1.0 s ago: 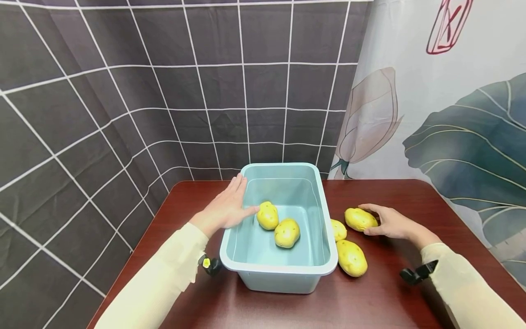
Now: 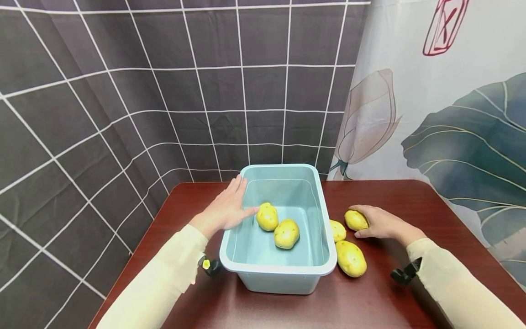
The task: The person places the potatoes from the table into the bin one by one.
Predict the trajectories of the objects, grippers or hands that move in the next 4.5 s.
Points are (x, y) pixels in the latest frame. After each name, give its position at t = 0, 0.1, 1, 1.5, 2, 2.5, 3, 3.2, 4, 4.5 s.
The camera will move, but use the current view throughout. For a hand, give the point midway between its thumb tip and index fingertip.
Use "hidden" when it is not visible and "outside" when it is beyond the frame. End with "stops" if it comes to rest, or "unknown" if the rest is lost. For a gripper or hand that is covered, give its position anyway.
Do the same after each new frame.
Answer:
yellow potato: (357, 220) (356, 221) (354, 215) (357, 204) (352, 187) (333, 170) (300, 164) (287, 161) (264, 166) (264, 177)
right hand: (357, 222) (355, 223) (350, 216) (352, 206) (345, 188) (326, 171) (294, 164) (282, 163) (258, 168) (257, 177)

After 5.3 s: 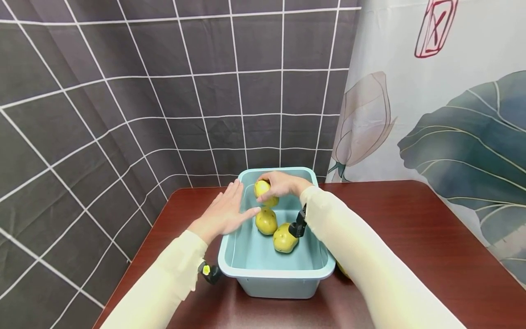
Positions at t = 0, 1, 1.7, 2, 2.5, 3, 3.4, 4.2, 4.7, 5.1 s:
yellow potato: (265, 192) (293, 227) stops
large yellow potato: (343, 270) (343, 270) (343, 270) (343, 270) (343, 270) (343, 270) (343, 270) (343, 270) (343, 270) (355, 270)
right hand: (260, 194) (261, 191) (261, 190) (261, 186) (273, 170) (310, 175) (333, 190) (356, 237) (354, 248) (352, 256)

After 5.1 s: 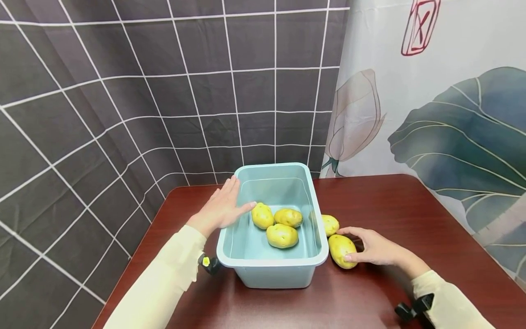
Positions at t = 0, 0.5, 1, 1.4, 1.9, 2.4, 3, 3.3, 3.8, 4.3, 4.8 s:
large yellow potato: (343, 251) (344, 252) (350, 251) (364, 243) (368, 240) (363, 238) (364, 238) (363, 237) (364, 228) (365, 220) (359, 207)
right hand: (345, 246) (344, 250) (351, 247) (366, 241) (370, 236) (357, 237) (357, 238) (357, 236) (358, 226) (359, 217) (355, 204)

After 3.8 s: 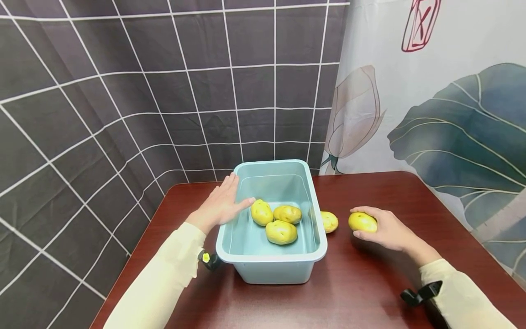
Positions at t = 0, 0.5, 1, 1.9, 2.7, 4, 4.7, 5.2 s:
large yellow potato: (363, 223) (365, 214) (361, 201) (334, 185) (290, 169) (264, 172) (265, 191) (267, 198)
right hand: (357, 223) (358, 213) (354, 201) (327, 186) (283, 171) (260, 176) (261, 196) (263, 203)

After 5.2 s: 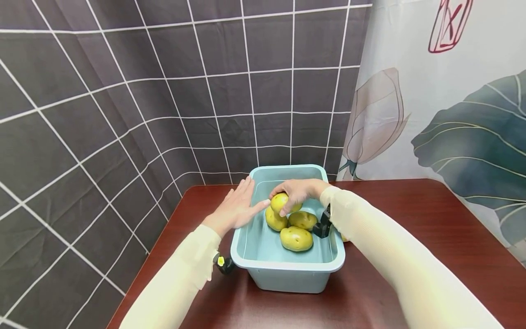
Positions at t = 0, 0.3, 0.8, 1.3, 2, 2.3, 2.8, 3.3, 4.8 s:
large yellow potato: (282, 204) (284, 218) (270, 237) stops
yellow potato: (344, 239) (344, 239) (344, 239) (344, 239) (344, 239) (344, 239) (344, 239) (344, 239) (353, 231)
right hand: (278, 208) (279, 211) (278, 210) (277, 206) (290, 173) (327, 174) (360, 203) (357, 220) (350, 230)

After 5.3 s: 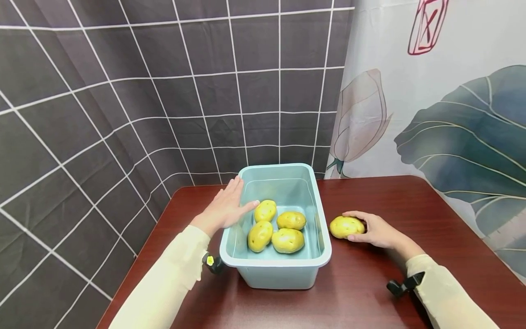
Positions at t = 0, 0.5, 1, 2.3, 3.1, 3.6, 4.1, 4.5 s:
yellow potato: (347, 227) (348, 227) (343, 228) (343, 225) (349, 214) (350, 203) (344, 190) (327, 182)
right hand: (349, 226) (348, 226) (340, 228) (339, 226) (345, 213) (346, 202) (340, 190) (324, 183)

